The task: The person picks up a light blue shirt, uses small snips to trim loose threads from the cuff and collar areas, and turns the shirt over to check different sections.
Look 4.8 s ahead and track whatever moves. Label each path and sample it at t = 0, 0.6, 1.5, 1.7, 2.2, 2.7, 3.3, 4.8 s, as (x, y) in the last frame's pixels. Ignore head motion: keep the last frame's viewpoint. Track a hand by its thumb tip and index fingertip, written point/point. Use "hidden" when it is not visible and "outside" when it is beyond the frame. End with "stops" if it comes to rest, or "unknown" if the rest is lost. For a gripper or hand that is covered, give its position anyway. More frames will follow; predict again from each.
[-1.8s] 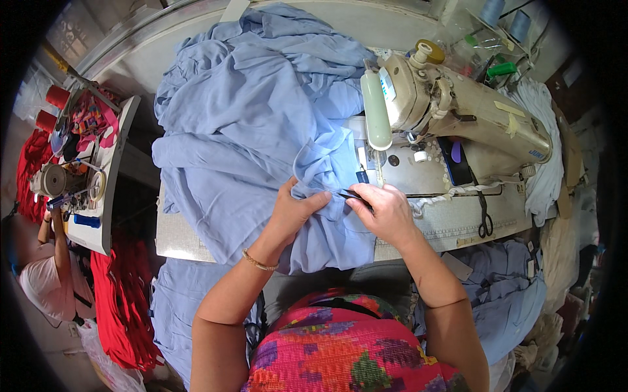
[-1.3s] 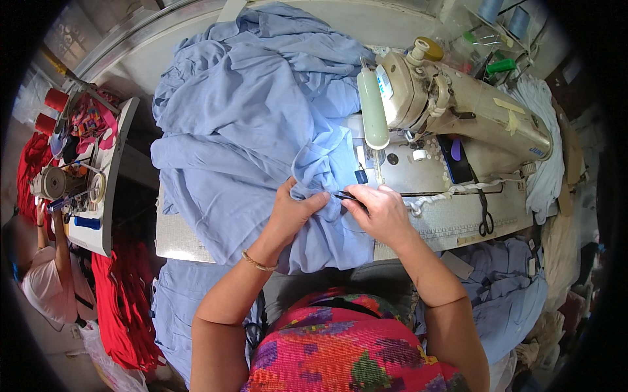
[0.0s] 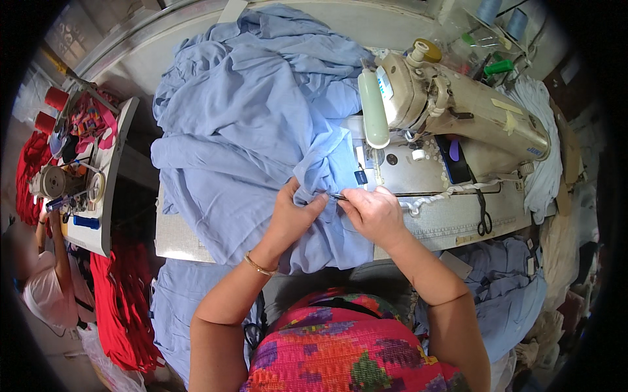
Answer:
small thread snips with white cord: (346, 199) (355, 199) (359, 200) (355, 201) (354, 200) (343, 200) (340, 201) (354, 203)

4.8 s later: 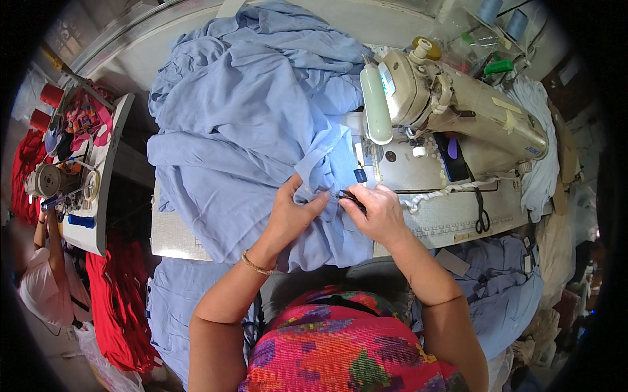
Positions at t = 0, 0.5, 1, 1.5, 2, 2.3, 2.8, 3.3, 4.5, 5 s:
small thread snips with white cord: (353, 200) (379, 189) (405, 178) (405, 178) (405, 178) (405, 178) (405, 178) (405, 178) (405, 178) (398, 173)
left hand: (328, 196)/(322, 178) (322, 194)/(319, 176) (351, 248)/(350, 216) (330, 211)/(324, 196) (335, 208)/(331, 201) (330, 208)/(328, 203) (330, 209)/(329, 209) (333, 210)/(331, 208) (330, 204)/(333, 206) (336, 206)/(337, 204)
right hand: (343, 202)/(350, 195) (381, 184)/(378, 175) (347, 201)/(339, 193) (358, 188)/(347, 180) (344, 203)/(342, 184) (344, 206)/(341, 185) (344, 205)/(342, 184) (349, 203)/(349, 183) (367, 185)/(367, 179) (402, 188)/(399, 174)

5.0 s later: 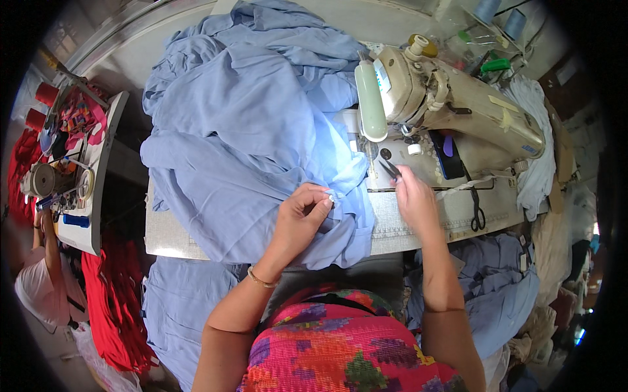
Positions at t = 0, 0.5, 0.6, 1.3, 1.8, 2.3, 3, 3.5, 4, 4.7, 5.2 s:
small thread snips with white cord: (391, 171) (345, 203) (343, 203) (342, 204) (338, 202) (334, 203) (335, 203) (334, 205) (343, 203) (399, 180) (399, 180)
left hand: (329, 204)/(330, 202) (329, 204)/(329, 199) (328, 204)/(329, 199) (327, 204)/(328, 199) (327, 204)/(327, 201) (326, 204)/(324, 203) (326, 206)/(323, 205) (325, 208)/(324, 207) (323, 205)/(323, 206) (329, 211)/(330, 204) (307, 208)/(306, 195)
right hand: (396, 186)/(393, 172) (348, 215)/(352, 202) (348, 214)/(352, 202) (346, 213)/(351, 204) (341, 211)/(344, 200) (342, 213)/(341, 200) (341, 211)/(343, 204) (339, 212)/(342, 206) (345, 210)/(346, 200) (354, 191)/(357, 189) (382, 181)/(380, 166)

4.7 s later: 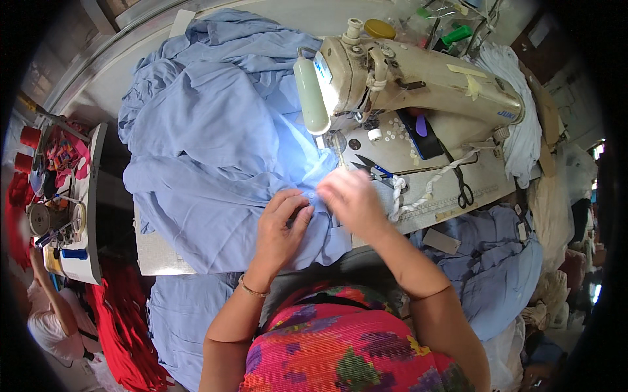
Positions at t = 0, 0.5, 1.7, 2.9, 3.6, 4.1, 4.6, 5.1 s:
small thread snips with white cord: (375, 169) (375, 169) (375, 169) (375, 169) (358, 167) (313, 202) stops
small white button: hidden hidden (325, 192) (303, 208) (302, 205) stops
left hand: (306, 210)/(305, 203) (283, 210)/(280, 198) (300, 213)/(295, 211) (301, 213)/(298, 219) (306, 205)/(309, 209) (301, 205)/(304, 206) stops
right hand: (327, 187)/(331, 184) (357, 173)/(354, 157) (310, 204)/(309, 176) (305, 201)/(299, 188) (365, 183)/(358, 167) (325, 215)/(321, 194) (324, 214)/(321, 194) (316, 212)/(317, 198)

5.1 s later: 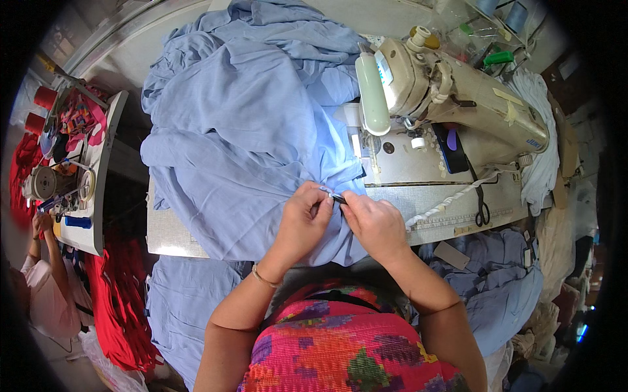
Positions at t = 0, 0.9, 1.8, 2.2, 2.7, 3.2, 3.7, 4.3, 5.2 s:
small thread snips with white cord: (339, 199) (354, 196) (405, 171) stops
left hand: (329, 200)/(329, 201) (329, 201)/(328, 203) (321, 198)/(326, 200) (312, 210)/(302, 201) (305, 217)/(307, 198) (339, 219)/(335, 213) (335, 210)/(334, 207) (349, 206)/(347, 204) (332, 244)/(330, 237)
right hand: (343, 210)/(347, 196) (353, 201)/(355, 188) (421, 148)/(421, 147) (371, 187)/(367, 170) (331, 205)/(328, 176) (347, 202)/(349, 178) (351, 199)/(355, 178) (357, 205)/(357, 196) (355, 220)/(349, 187)

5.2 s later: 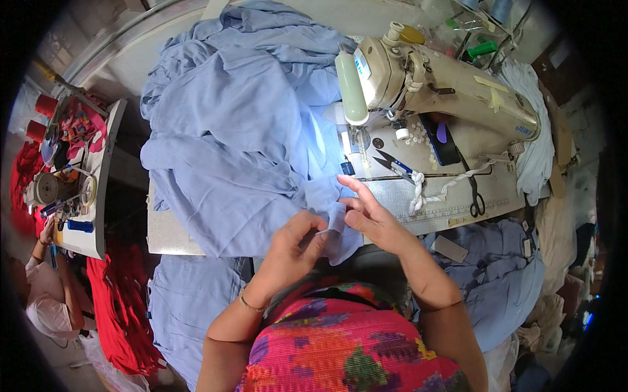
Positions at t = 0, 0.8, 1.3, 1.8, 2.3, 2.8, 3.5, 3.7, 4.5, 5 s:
light blue shirt: (251, 159) (242, 160) (237, 162) (234, 161) (240, 157) stops
left hand: (325, 237)/(322, 231) (269, 216)/(288, 201) (238, 208)/(261, 184) (273, 200)/(276, 184) (299, 201)/(295, 189) (295, 199)/(292, 185) (298, 200)/(295, 188) (288, 193)/(289, 183) (287, 197)/(290, 187) (292, 200)/(295, 190)
right hand: (346, 213)/(339, 181) (309, 223)/(298, 203) (310, 224)/(303, 198) (305, 199)/(300, 176) (318, 196)/(321, 192) (336, 187)/(339, 190) (318, 202)/(320, 197) (324, 220)/(326, 214) (320, 201)/(325, 196) (320, 192)/(322, 192)

